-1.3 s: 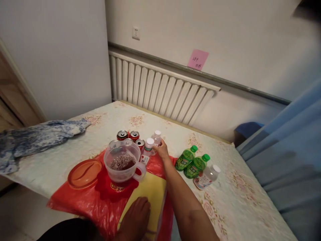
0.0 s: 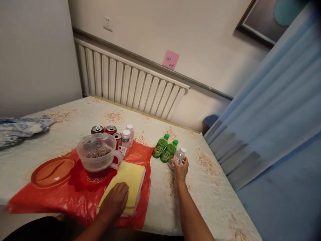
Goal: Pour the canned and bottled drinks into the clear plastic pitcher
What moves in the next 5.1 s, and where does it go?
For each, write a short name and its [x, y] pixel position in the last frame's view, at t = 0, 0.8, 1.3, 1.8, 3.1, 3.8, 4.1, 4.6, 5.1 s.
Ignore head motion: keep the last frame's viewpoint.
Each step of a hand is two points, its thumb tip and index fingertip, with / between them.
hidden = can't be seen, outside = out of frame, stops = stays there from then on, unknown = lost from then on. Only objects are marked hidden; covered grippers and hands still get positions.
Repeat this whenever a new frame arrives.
clear plastic bottle: [178, 158] [154, 188] [140, 200] [132, 200] hidden [129, 138] [127, 136] [121, 134] [125, 140]
white bottle cap: [183, 151] [150, 180] [126, 204] hidden [105, 205] [107, 205] [108, 206] [107, 205] [103, 204]
left hand: [127, 191]/[129, 190] [145, 189]/[148, 170] [132, 200]/[130, 195] [121, 209]/[130, 185] [115, 202]/[114, 202] [117, 206]/[118, 198] [116, 206]/[118, 198] [116, 206]/[117, 199] [113, 203]/[112, 195]
right hand: [175, 159]/[183, 158] [149, 197]/[153, 178] [137, 210]/[137, 192] [133, 209]/[131, 190] unknown

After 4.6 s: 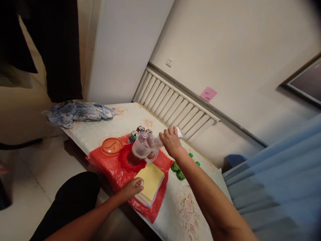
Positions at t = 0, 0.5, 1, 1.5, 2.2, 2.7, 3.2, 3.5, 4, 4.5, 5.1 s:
clear plastic bottle: [167, 137] [166, 142] [167, 163] [166, 184] [169, 190] [169, 192] [169, 195] [169, 196] [169, 196] [172, 181] [170, 150]
white bottle cap: [141, 183] [141, 180] [150, 164] [162, 175] [168, 184] [167, 185] [167, 185] [167, 186] [170, 186] [175, 170] [175, 143]
left hand: [145, 188]/[144, 185] [144, 184]/[142, 179] [150, 169]/[150, 162] [159, 178]/[163, 170] [161, 184]/[169, 179] [160, 185]/[168, 180] [161, 188]/[168, 179] [164, 187]/[166, 182] [163, 189]/[170, 180] [156, 186]/[159, 180] [146, 184]/[149, 184]
right hand: [164, 138]/[160, 135] [166, 145]/[163, 137] [165, 170]/[165, 158] [161, 194]/[165, 175] [162, 200]/[167, 180] [162, 201]/[167, 182] [162, 204]/[167, 185] [162, 205]/[167, 185] [162, 204]/[167, 185] [167, 186]/[172, 172] [167, 151]/[170, 148]

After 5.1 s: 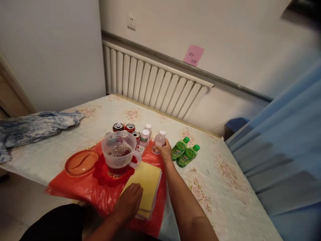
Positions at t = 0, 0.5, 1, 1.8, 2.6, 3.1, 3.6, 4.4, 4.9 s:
clear plastic bottle: [159, 143] [156, 136] stops
white bottle cap: [162, 133] [160, 128] stops
green tea bottle: [187, 157] [187, 157] [187, 157] [183, 179] [178, 220] [175, 216] [164, 172] [154, 138] [149, 131]
green bottle cap: [197, 147] [197, 147] [197, 147] [191, 170] [186, 196] [179, 233] [132, 203] [127, 203] [127, 203]
left hand: [139, 194]/[143, 192] [138, 194]/[143, 191] [140, 192]/[144, 191] [146, 191]/[148, 186] [175, 216]/[186, 210] [175, 211]/[173, 206] [139, 197]/[141, 192] [134, 202]/[137, 190] [134, 201]/[137, 190]
right hand: [156, 145]/[160, 139] [154, 139]/[159, 134] [184, 163]/[192, 163] [177, 182]/[183, 175] [166, 216]/[172, 199] [167, 217]/[172, 199] [163, 182]/[164, 166] [155, 137]/[150, 130] [146, 131]/[143, 128]

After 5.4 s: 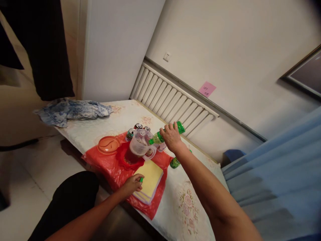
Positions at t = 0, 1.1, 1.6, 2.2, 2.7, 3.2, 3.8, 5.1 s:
green tea bottle: [167, 134] [163, 171] [166, 179] [166, 185] [172, 175] [166, 151] [163, 147] [163, 147]
green bottle cap: [141, 179] [153, 164] [160, 172] [164, 178] [177, 163] [175, 143] [171, 138] [171, 138]
green tea bottle: [175, 163] [175, 163] [175, 163] [175, 163] [175, 163] [175, 163] [175, 163] [179, 176]
green bottle cap: [190, 152] [190, 152] [190, 152] [190, 152] [190, 152] [190, 152] [190, 152] [189, 165]
left hand: [144, 184]/[144, 178] [151, 166]/[151, 160] [155, 172]/[159, 168] [160, 178]/[164, 175] [153, 176]/[154, 173] [147, 177]/[147, 180] stops

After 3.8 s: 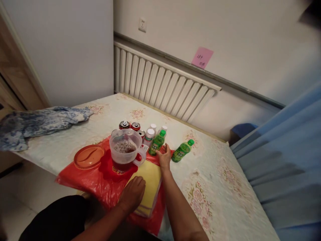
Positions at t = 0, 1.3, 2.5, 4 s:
green tea bottle: [182, 151] [181, 176] [176, 227] [176, 229]
green bottle cap: [191, 143] [191, 164] [187, 236] outside
left hand: [143, 185]/[145, 188] [144, 184]/[145, 187] [183, 213]/[181, 207] [178, 219]/[185, 215]
right hand: [158, 150]/[164, 143] [176, 180]/[180, 175] [168, 225]/[172, 206] [168, 225]/[172, 205]

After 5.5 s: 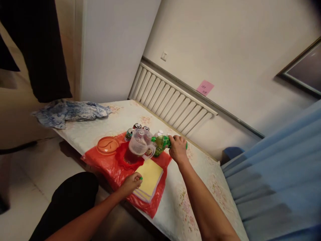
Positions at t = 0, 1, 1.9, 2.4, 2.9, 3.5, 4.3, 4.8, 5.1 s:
green tea bottle: [169, 142] [167, 135] [167, 135] [165, 141] [164, 166] [164, 181] [165, 185] [165, 187] [164, 188]
green bottle cap: [141, 179] [141, 179] [141, 179] [140, 180] [148, 162] [155, 170] [156, 173] stops
left hand: [144, 181]/[141, 179] [143, 181]/[141, 179] [143, 181]/[141, 179] [144, 181]/[142, 179] [149, 166]/[149, 161] [156, 172]/[159, 167] [156, 175]/[162, 172] stops
right hand: [172, 146]/[169, 136] [164, 137]/[162, 131] [164, 137]/[163, 131] [169, 144]/[166, 135] [164, 174]/[163, 166] [164, 190]/[164, 177] [166, 192]/[166, 180] [165, 194]/[165, 183] [164, 195]/[164, 184]

